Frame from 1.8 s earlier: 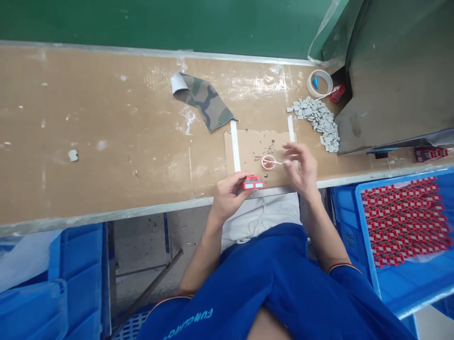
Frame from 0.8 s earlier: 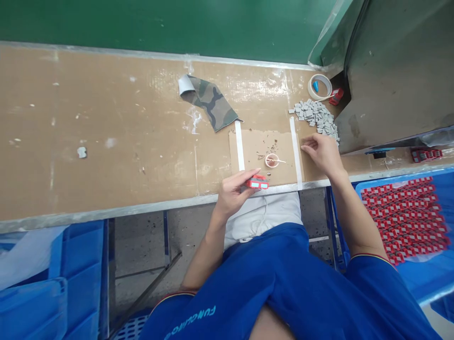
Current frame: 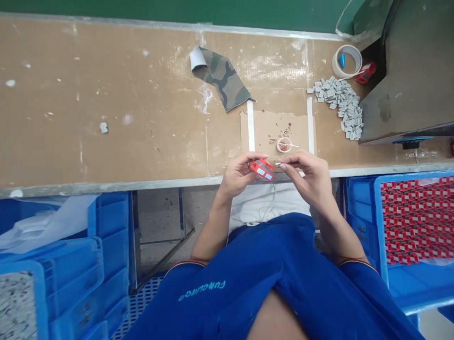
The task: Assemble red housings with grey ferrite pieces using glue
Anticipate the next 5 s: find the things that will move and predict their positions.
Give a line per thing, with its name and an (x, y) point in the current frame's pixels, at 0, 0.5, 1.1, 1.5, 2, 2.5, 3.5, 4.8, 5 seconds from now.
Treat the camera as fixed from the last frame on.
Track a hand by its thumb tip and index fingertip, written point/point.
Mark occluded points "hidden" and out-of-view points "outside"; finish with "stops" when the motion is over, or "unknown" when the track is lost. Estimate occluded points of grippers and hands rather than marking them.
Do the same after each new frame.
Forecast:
small grey ferrite piece: (278, 164) (273, 165) (269, 164) hidden hidden hidden hidden hidden hidden
left hand: (266, 177)/(266, 159) (268, 174)/(269, 159) (265, 170)/(269, 158) (269, 174)/(273, 165) (271, 179)/(269, 153) (265, 171)/(269, 154) (262, 172)/(262, 154) (269, 176)/(268, 156) (270, 177)/(269, 158)
right hand: (282, 165)/(280, 168) (274, 165)/(272, 168) (273, 166)/(270, 172) (276, 172)/(274, 183) (275, 168)/(270, 167) (268, 172)/(271, 176) (268, 168)/(266, 169) (271, 166)/(273, 172) (269, 168)/(274, 170)

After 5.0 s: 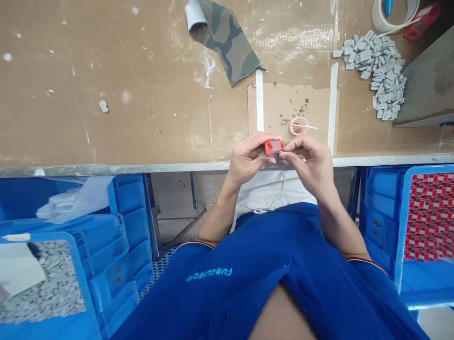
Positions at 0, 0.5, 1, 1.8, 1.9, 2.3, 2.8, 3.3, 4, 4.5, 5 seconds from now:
red plastic housing: (273, 147) (275, 152) (274, 152) (276, 149) (276, 150) (276, 153) (275, 152) (286, 159) (295, 170) (286, 174) (287, 164)
left hand: (280, 164)/(280, 141) (281, 169)/(283, 145) (280, 166)/(283, 147) (280, 161)/(281, 145) (280, 159)/(281, 146) (280, 159)/(281, 146) (281, 159)/(280, 148) (279, 169)/(279, 150) (293, 180)/(294, 173) (284, 185)/(287, 181) (290, 179)/(290, 151)
right hand: (279, 153)/(285, 156) (280, 157)/(280, 158) (277, 154)/(281, 162) (282, 159)/(282, 164) (280, 158)/(281, 164) (272, 164)/(278, 167) (269, 167)/(281, 167) (280, 171)/(286, 147) (291, 174)/(279, 158) (287, 182)/(275, 165) (292, 173)/(296, 154)

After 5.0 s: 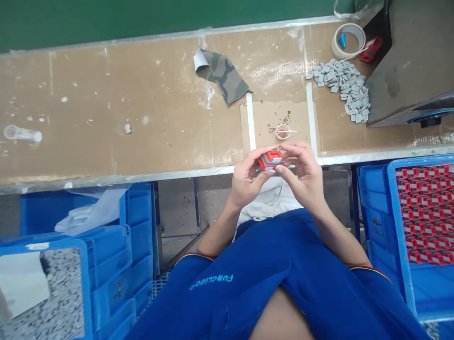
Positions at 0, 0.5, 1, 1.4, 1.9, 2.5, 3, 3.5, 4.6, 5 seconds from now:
red plastic housing: (270, 160) (270, 161) (284, 159) (285, 158) (284, 170) (287, 169) (284, 166) (285, 176) (275, 160) (275, 160)
left hand: (275, 173)/(272, 149) (265, 164)/(270, 152) (277, 171)/(276, 163) (281, 171)/(278, 166) (281, 179)/(279, 179) (282, 180)/(283, 173) (280, 177)/(279, 174) (281, 184)/(279, 183) (279, 178)/(278, 148) (278, 177)/(281, 151)
right hand: (275, 167)/(277, 151) (273, 174)/(275, 152) (279, 171)/(278, 141) (279, 169)/(276, 147) (278, 182)/(275, 160) (280, 181)/(279, 158) (277, 177)/(274, 159) (279, 185)/(275, 169) (281, 171)/(279, 154) (284, 168)/(278, 167)

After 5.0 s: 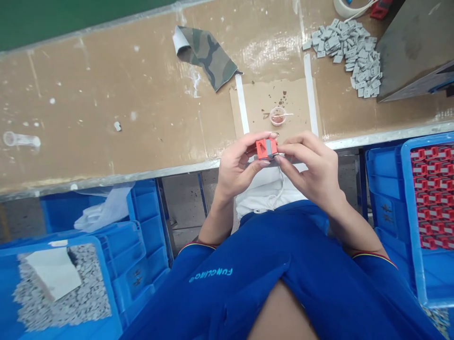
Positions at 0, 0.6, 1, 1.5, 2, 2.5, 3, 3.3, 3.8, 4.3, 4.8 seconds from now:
red plastic housing: (267, 148) (261, 149) (262, 149) (257, 150) (264, 150) (272, 149) (274, 153) (274, 156) (275, 162) (277, 165) (280, 171)
left hand: (272, 168)/(273, 138) (265, 163)/(264, 138) (264, 157)/(264, 142) (254, 153)/(258, 142) (261, 160)/(258, 142) (269, 162)/(267, 156) (272, 166)/(273, 158) (271, 169)/(273, 161) (271, 174)/(273, 168) (276, 177)/(275, 169) (276, 180)/(276, 174)
right hand: (278, 157)/(272, 157) (269, 157)/(267, 161) (261, 159)/(268, 162) (260, 159)/(262, 159) (263, 164)/(262, 140) (272, 163)/(268, 137) (271, 166)/(267, 141) (268, 169)/(267, 146) (264, 183)/(261, 151) (264, 192)/(259, 157) (272, 177)/(261, 167)

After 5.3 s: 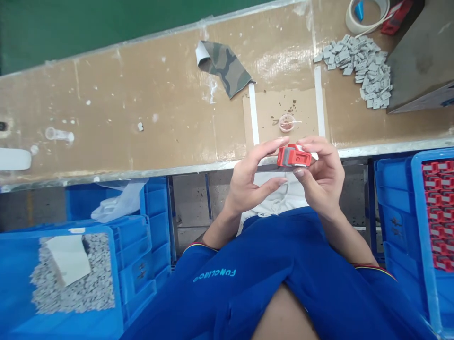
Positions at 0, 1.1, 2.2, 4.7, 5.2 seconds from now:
red plastic housing: (294, 157) (290, 184) outside hidden hidden
left hand: (290, 188)/(287, 148) (299, 210)/(300, 174) (342, 129)/(325, 128) unknown
right hand: (291, 173)/(296, 152) (296, 191)/(301, 197) outside unknown

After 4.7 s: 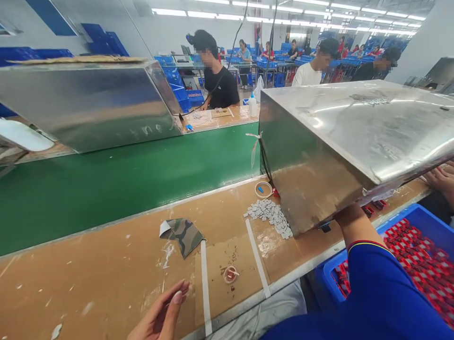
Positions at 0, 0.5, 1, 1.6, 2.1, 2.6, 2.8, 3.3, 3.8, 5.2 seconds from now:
bunch of red housings: hidden hidden (365, 307) (200, 229) (211, 234) stops
red plastic housing: hidden hidden hidden hidden (176, 325) outside outside (224, 306) stops

